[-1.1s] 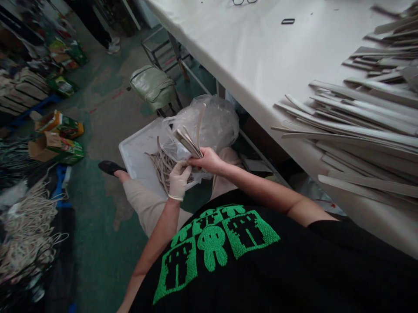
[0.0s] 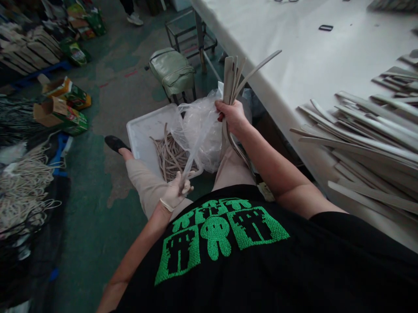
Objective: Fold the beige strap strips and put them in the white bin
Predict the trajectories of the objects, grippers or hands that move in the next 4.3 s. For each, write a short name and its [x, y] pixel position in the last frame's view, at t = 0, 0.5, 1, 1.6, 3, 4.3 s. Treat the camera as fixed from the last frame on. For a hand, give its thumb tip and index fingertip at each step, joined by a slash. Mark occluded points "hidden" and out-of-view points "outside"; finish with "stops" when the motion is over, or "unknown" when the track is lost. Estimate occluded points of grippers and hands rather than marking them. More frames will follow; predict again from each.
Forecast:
bundle of beige strap strips: [229, 97] [227, 101] [216, 111] [211, 146] [217, 176] hidden
clear plastic sleeve: [199, 143] [202, 149] [200, 162] [169, 136] [192, 187] [175, 173]
left hand: [180, 170]/[192, 174] [191, 183]/[192, 177] [198, 206]/[198, 206] unknown
right hand: [214, 100]/[218, 105] [212, 103]/[216, 108] [201, 119]/[207, 121] [202, 149]/[200, 159] [207, 180]/[211, 190] unknown

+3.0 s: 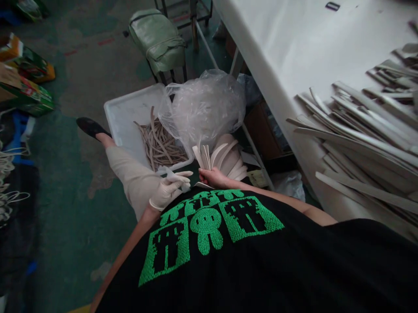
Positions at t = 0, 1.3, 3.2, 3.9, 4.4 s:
bundle of beige strap strips: [209, 165] hidden [193, 157] [200, 162] [203, 162]
beige strap strip: hidden [190, 175] [172, 157] [180, 162] [187, 164]
clear plastic sleeve: [183, 177] [163, 162] [141, 150] [167, 160] [176, 165]
left hand: [181, 180]/[180, 178] [159, 156]/[160, 157] [180, 159]/[178, 162] [172, 155]/[169, 157] [182, 160]/[178, 164]

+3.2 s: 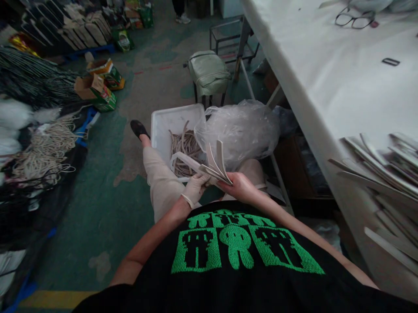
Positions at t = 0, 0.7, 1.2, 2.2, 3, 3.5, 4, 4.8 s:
bundle of beige strap strips: [222, 175] [227, 181] [231, 182] [227, 184] [247, 185] [262, 148] [252, 153] [274, 172]
beige strap strip: [202, 170] [208, 175] [215, 179] [210, 169] [199, 178] [212, 203] [221, 195] [206, 185]
clear plastic sleeve: [180, 157] [197, 171] [204, 178] hidden [197, 178] [212, 203] [221, 195] [200, 185]
left hand: [211, 173]/[206, 176] [202, 168]/[199, 169] [211, 174]/[205, 177] unknown
right hand: [219, 182]/[225, 187] [225, 189]/[229, 193] [225, 190]/[229, 195] [222, 184]/[220, 186] [235, 194]/[231, 199] [252, 149]/[237, 140] [237, 161]/[230, 159] [256, 177]/[247, 176]

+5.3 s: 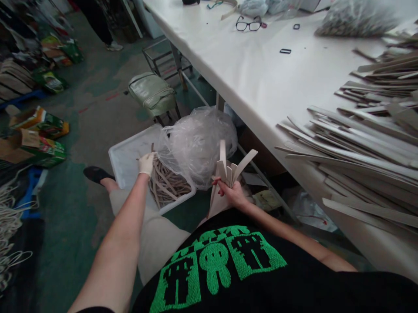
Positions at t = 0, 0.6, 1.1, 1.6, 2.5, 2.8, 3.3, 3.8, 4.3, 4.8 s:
bundle of beige strap strips: [227, 176] [236, 173] [234, 172] [230, 169] [211, 170] [213, 170] [217, 176] [232, 196] [222, 215] [218, 206]
beige strap strip: hidden hidden hidden hidden hidden hidden hidden [206, 192] [186, 207] [190, 209]
clear plastic sleeve: hidden hidden [192, 159] [191, 163] [202, 183] [205, 191] [186, 178] [172, 184] [161, 189] [169, 192]
left hand: [155, 152]/[157, 154] [201, 163]/[202, 155] [186, 163]/[189, 158] [180, 170]/[182, 167] [219, 227]/[228, 206] [191, 201]/[193, 195] [160, 177]/[168, 180] unknown
right hand: [217, 181]/[215, 183] [226, 174]/[224, 179] [224, 173]/[223, 178] [219, 172]/[217, 176] [198, 177]/[201, 185] [201, 182]/[206, 184] [205, 184]/[206, 191] [218, 204]/[210, 205] [212, 226]/[210, 225] [206, 220]/[209, 225]

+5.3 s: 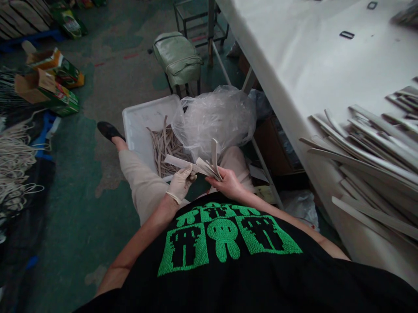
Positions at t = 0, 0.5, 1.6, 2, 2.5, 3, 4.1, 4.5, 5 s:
bundle of beige strap strips: [214, 173] [211, 172] [212, 169] [218, 168] [229, 162] [211, 171] [241, 139] [218, 157] [256, 153]
beige strap strip: [189, 166] [186, 164] [195, 166] [198, 168] [202, 170] [202, 174] [200, 198] [203, 162] [192, 195]
clear plastic sleeve: [186, 170] [188, 171] [193, 170] [189, 168] [202, 177] [196, 175] [200, 198] [194, 194] [189, 191]
left hand: [194, 164]/[191, 171] [192, 165]/[190, 168] [196, 163]/[192, 166] [193, 162]/[192, 162] [195, 163]/[199, 163] [199, 165]/[202, 164] [202, 176]/[206, 173] [212, 169]/[210, 172] [190, 169]/[193, 176]
right hand: [206, 180]/[208, 179] [210, 177]/[214, 183] [215, 176]/[215, 177] [219, 177]/[219, 180] [217, 165]/[213, 164] [206, 173]/[200, 171] [230, 141]/[218, 136] [206, 166]/[204, 166] [235, 159]/[230, 156]

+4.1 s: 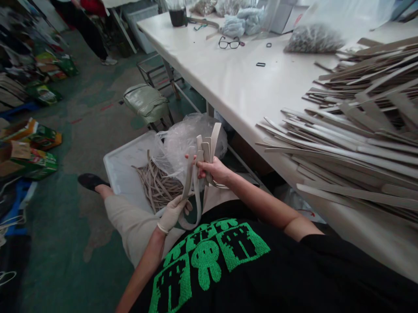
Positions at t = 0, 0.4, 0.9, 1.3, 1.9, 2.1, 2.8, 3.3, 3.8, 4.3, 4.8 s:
bundle of beige strap strips: [208, 158] [192, 179] [223, 166] [199, 193] [229, 179] [230, 175] [207, 176] [191, 152] [192, 137] [208, 120] [210, 120]
beige strap strip: [188, 224] [182, 187] [182, 223] hidden hidden hidden hidden hidden hidden hidden hidden
clear plastic sleeve: [188, 224] [184, 222] [181, 219] hidden hidden hidden hidden hidden hidden hidden hidden
clear plastic sleeve: hidden hidden hidden hidden hidden [193, 169] [188, 179] [194, 181] [186, 174] [187, 164] [185, 168]
left hand: [187, 200]/[192, 195] [192, 191]/[194, 194] [175, 196]/[182, 202] unknown
right hand: [197, 163]/[189, 160] [182, 191]/[183, 191] [207, 177]/[204, 175] [196, 200]/[191, 197] [218, 177]/[216, 181] [219, 176]/[217, 181] [198, 190]/[197, 194] [181, 162]/[181, 163] [178, 145]/[179, 146] [198, 124]/[196, 125] [203, 124]/[201, 125]

